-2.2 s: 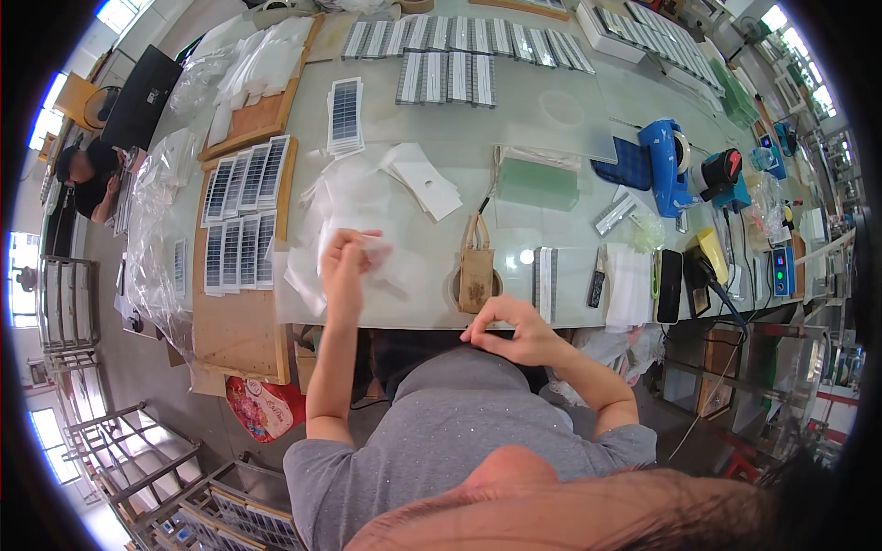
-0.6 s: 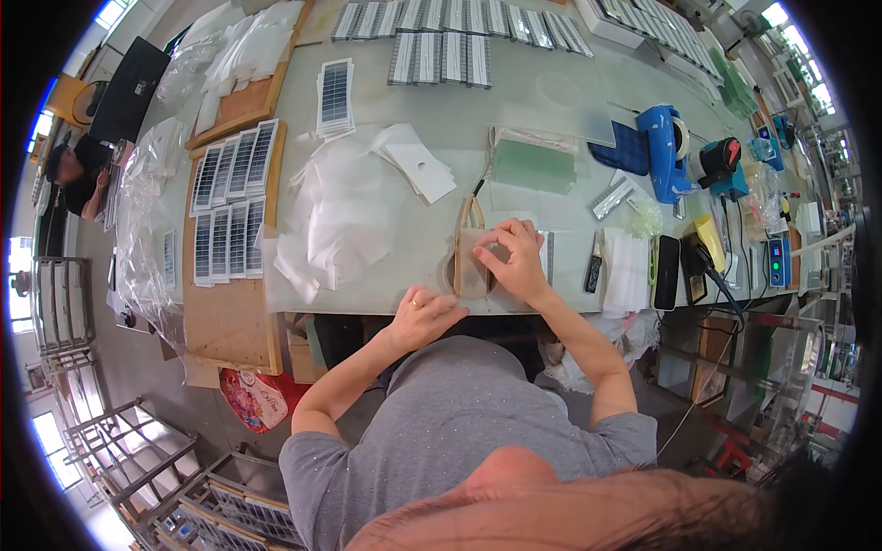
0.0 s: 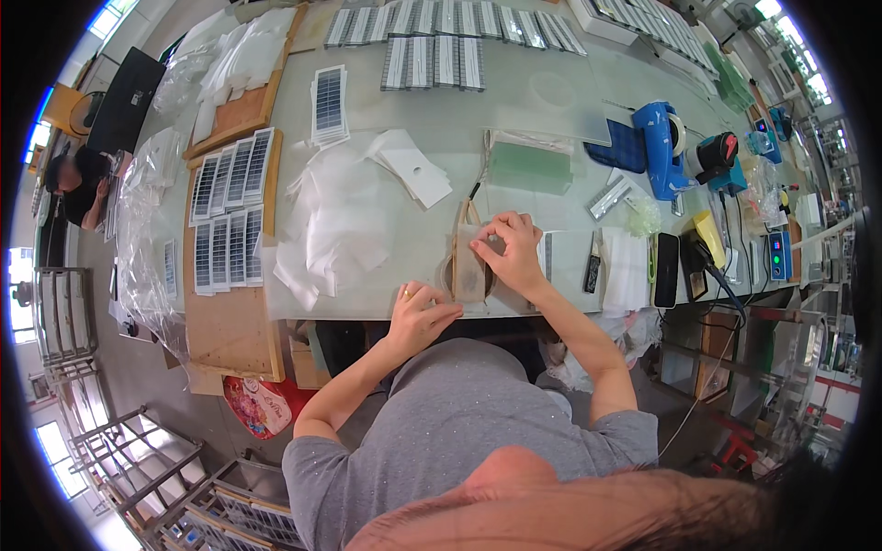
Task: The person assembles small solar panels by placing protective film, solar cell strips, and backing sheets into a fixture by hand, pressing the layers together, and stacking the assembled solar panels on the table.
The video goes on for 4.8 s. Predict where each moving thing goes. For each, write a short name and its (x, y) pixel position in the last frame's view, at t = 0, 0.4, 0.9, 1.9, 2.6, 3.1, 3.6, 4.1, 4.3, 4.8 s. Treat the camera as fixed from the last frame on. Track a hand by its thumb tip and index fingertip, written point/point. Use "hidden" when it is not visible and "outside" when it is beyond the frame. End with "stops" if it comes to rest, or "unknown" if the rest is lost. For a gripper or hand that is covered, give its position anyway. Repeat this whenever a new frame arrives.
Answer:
solar cell strip panel: (541, 271) (541, 271) (541, 271) (471, 265) stops
left hand: (457, 314)/(457, 309) (460, 332)/(465, 317) (460, 330)/(469, 312) (459, 331)/(470, 312) (459, 331)/(470, 310) (455, 328)/(470, 311) (452, 327)/(469, 311) (452, 328)/(470, 311) (454, 329)/(469, 312) (450, 308)/(462, 292)
right hand: (475, 245)/(484, 240) (525, 258)/(538, 218) (537, 274)/(548, 234) (475, 244)/(482, 226) (474, 245)/(481, 228) (471, 249)/(479, 231) stops

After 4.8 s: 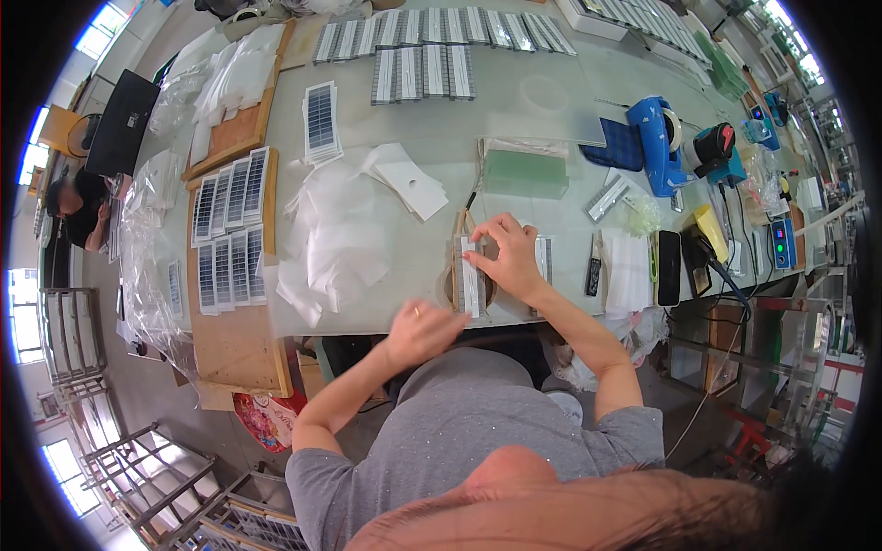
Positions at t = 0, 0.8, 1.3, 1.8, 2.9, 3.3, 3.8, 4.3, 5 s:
solar cell strip panel: (470, 280) (471, 280) hidden hidden (463, 286) (463, 287) (437, 308) (314, 113) (319, 116)
white backing sheet with hole: (413, 183) (424, 184) (469, 277) (469, 276) hidden hidden hidden hidden hidden
clear glass plate: hidden hidden hidden hidden hidden hidden hidden (521, 172) (472, 273)
left hand: (453, 319)/(463, 302) (419, 229)/(421, 217) (456, 328)/(460, 325) (458, 327)/(459, 323) (438, 287)/(434, 263) (448, 282)/(437, 261) (419, 299)/(427, 284) (305, 112)/(301, 109) (373, 247)/(365, 233)
right hand: (467, 256)/(477, 241) (475, 241)/(479, 242) (479, 276)/(493, 275) (478, 277)/(494, 273) (486, 282)/(508, 271) (493, 273)/(510, 260) (489, 257)/(502, 237) (517, 185)/(518, 173) (482, 264)/(481, 236)

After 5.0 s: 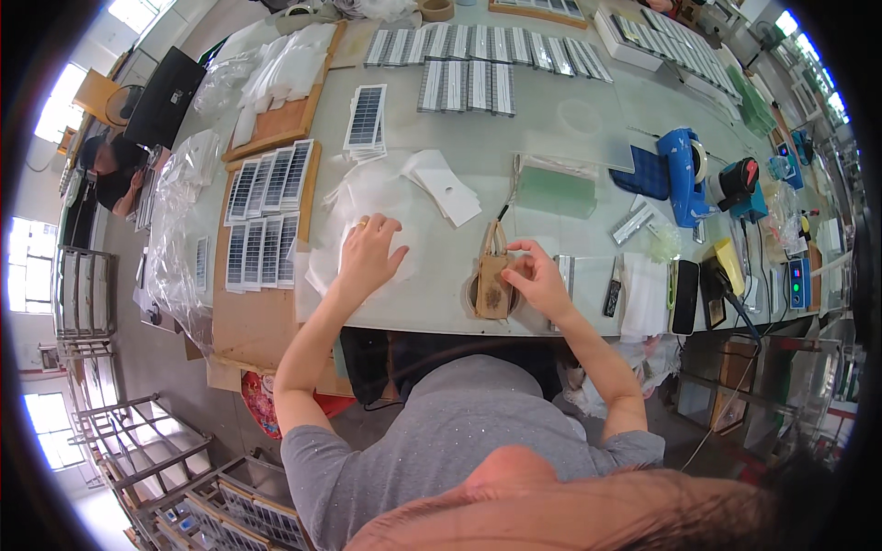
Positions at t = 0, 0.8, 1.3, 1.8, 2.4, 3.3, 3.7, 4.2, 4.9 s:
translucent film sheet: hidden (385, 236) (494, 296) (498, 286) (495, 284) (495, 286) hidden hidden hidden
solar cell strip panel: (564, 287) (564, 287) (564, 287) hidden hidden (563, 293) (493, 285) stops
left hand: (404, 247)/(398, 233) (406, 235)/(397, 232) (483, 336)/(477, 295) (481, 337)/(480, 334) (478, 336)/(479, 330) (476, 345)/(490, 330) stops
right hand: (506, 275)/(508, 248) (474, 274)/(481, 256) (502, 276)/(507, 277) (503, 274)/(512, 270) (501, 271)/(515, 241) (565, 283)/(575, 254) (500, 269)/(506, 249) stops

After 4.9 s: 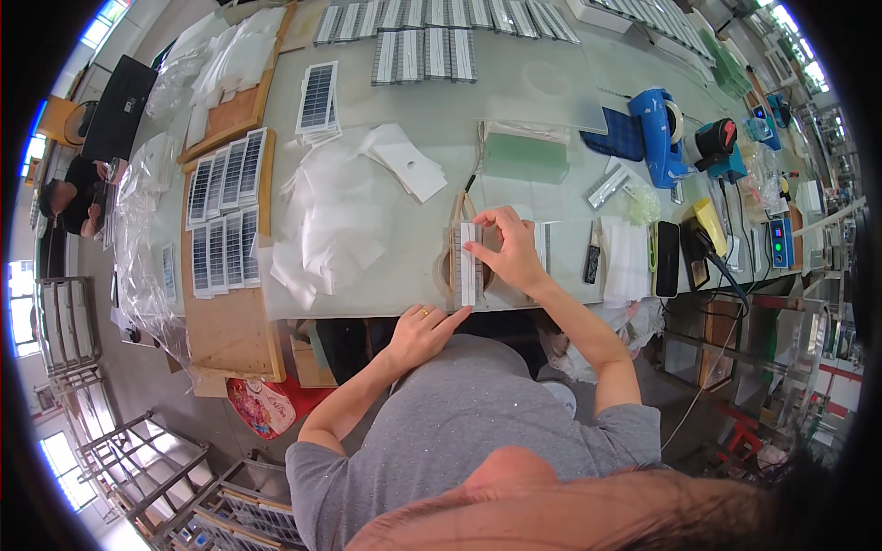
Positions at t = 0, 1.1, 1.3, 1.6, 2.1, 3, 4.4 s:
solar cell strip panel: (467, 264) (466, 266) (468, 267) (466, 267) hidden hidden (459, 241)
white backing sheet with hole: (412, 164) (412, 164) (414, 165) (411, 161) (465, 253) (467, 263) hidden
left hand: (450, 323)/(466, 308) (443, 300)/(456, 286) (432, 205)/(421, 182) (424, 196)/(415, 181) (450, 308)/(456, 302) (455, 316)/(456, 308) (441, 238)/(452, 221)
right hand: (468, 247)/(478, 223) (467, 245)/(475, 225) (467, 247)/(476, 238) (467, 247)/(475, 239) (476, 251)/(484, 252) (477, 269)/(492, 262) (487, 274)/(476, 279)

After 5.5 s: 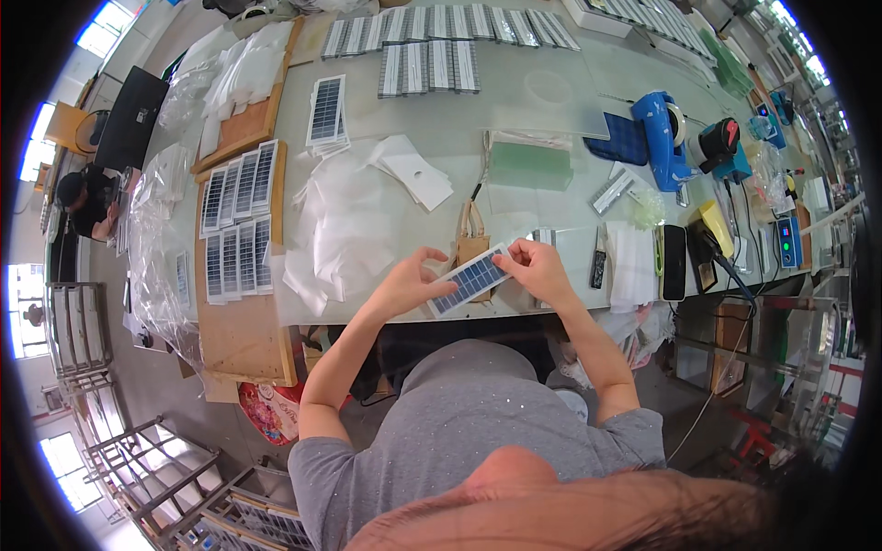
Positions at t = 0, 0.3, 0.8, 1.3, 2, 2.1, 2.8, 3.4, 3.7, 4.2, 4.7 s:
solar cell strip panel: (469, 281) (471, 279) (440, 240) (360, 103) hidden hidden hidden hidden hidden hidden hidden
stack of small solar panels: (327, 120) (327, 120) (327, 120) (327, 120) (308, 154) (303, 166) (216, 210) (210, 207) (217, 198) (208, 208) (200, 207)
left hand: (453, 289)/(442, 260) (453, 282)/(441, 264) (423, 260)/(433, 248) (307, 103)/(315, 98) (304, 141)/(325, 135) (302, 147)/(323, 136) (216, 196)/(234, 187) (209, 197)/(215, 200) (215, 187)/(219, 185) (204, 190)/(203, 189) (389, 250)/(382, 206)
right hand: (494, 261)/(504, 265) (498, 265)/(513, 254) (456, 211)/(467, 180) (361, 89)/(370, 73) (318, 145)/(312, 117) (314, 161)/(310, 130) (217, 218)/(237, 175) (358, 214)/(349, 180) (399, 209)/(392, 178) (483, 241)/(487, 209) (509, 247)/(508, 235)

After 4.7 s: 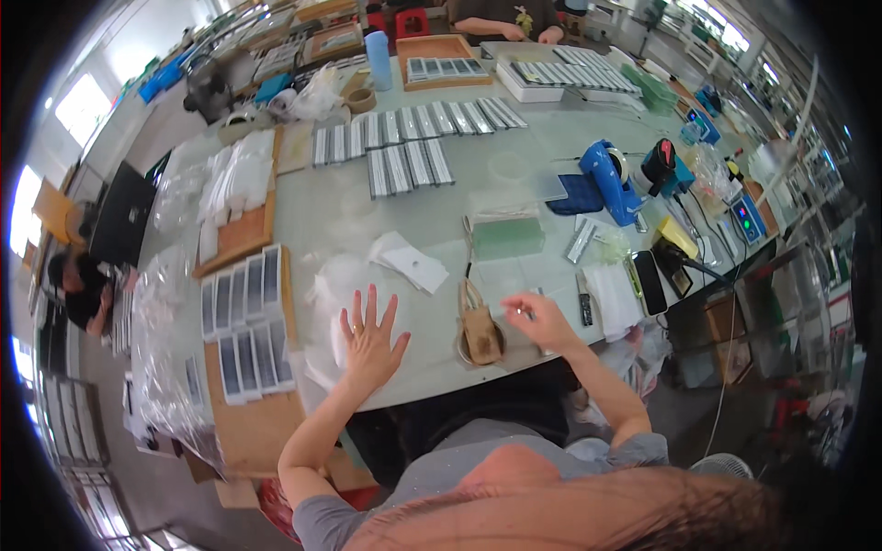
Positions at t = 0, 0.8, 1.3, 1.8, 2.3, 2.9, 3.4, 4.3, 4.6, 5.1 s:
clear glass plate: hidden (544, 214) (480, 326) (482, 333) hidden hidden hidden hidden hidden hidden
translucent film sheet: hidden hidden (376, 305) (458, 327) (471, 332) (482, 337) (481, 334) (480, 333) (480, 333) hidden
solar cell strip panel: (540, 314) (540, 314) (540, 314) (540, 314) (540, 314) (540, 314) (540, 314) (542, 324) (508, 322) (482, 333)
left hand: (402, 334)/(390, 295) (403, 316)/(387, 296) (399, 302)/(390, 297) (449, 321)/(442, 319) (474, 359)/(451, 333) (484, 385)/(485, 379) (479, 381)/(479, 375) (482, 393)/(486, 375) stops
right hand: (508, 310)/(504, 300) (538, 200)/(536, 192) (481, 312)/(480, 289) (467, 320)/(466, 303) (474, 316)/(475, 316) (482, 318)/(490, 313) (480, 316)/(487, 310) (541, 317)/(541, 288) (504, 303)/(503, 285) (478, 314)/(480, 299)

